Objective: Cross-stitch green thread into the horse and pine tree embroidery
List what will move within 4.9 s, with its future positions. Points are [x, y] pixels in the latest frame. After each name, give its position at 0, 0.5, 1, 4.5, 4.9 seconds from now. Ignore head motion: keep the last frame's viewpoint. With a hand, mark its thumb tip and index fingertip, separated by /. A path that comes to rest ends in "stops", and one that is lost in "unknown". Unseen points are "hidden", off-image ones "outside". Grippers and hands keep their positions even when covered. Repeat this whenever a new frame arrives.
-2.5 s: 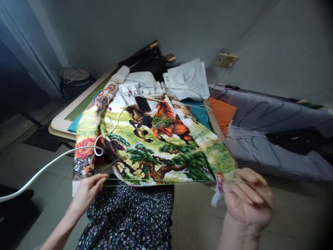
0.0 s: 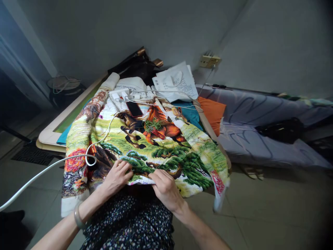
needle with green thread: [143, 176] [138, 171] [133, 166] stops
left hand: [130, 172]/[132, 174] [134, 159]/[130, 156] [133, 157]/[128, 155] [133, 158]/[132, 155] [133, 157]/[131, 154]
right hand: [156, 176]/[149, 179] [156, 137]/[152, 136] [132, 165]/[132, 169] [132, 163]/[133, 163] [132, 166]/[133, 165]

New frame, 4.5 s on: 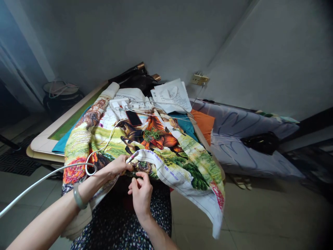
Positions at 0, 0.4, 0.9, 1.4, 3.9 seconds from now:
needle with green thread: [135, 175] [134, 175] [133, 175] [135, 176] [136, 166]
right hand: [133, 175]/[134, 175] [133, 178]/[133, 177] [132, 177]/[133, 176] [133, 177]/[134, 177] [139, 168]/[138, 174]

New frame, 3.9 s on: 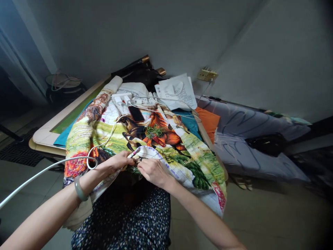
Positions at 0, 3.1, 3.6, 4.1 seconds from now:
needle with green thread: [138, 163] [134, 170] [135, 170] [136, 165]
right hand: [140, 165]/[140, 171] [134, 167]/[131, 175] [136, 168]/[135, 171] [137, 167]/[133, 168]

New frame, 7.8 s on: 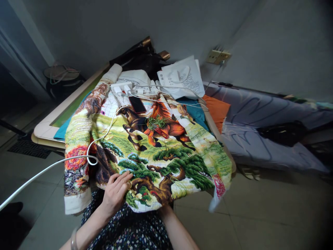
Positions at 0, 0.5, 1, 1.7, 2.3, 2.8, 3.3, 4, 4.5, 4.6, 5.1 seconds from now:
needle with green thread: hidden hidden hidden [132, 175] [160, 166] [186, 157] [136, 178] stops
left hand: [127, 184]/[132, 187] [127, 184]/[132, 187] [113, 202]/[112, 195] [131, 177]/[130, 175] [132, 173]/[131, 171] [133, 174]/[132, 172] stops

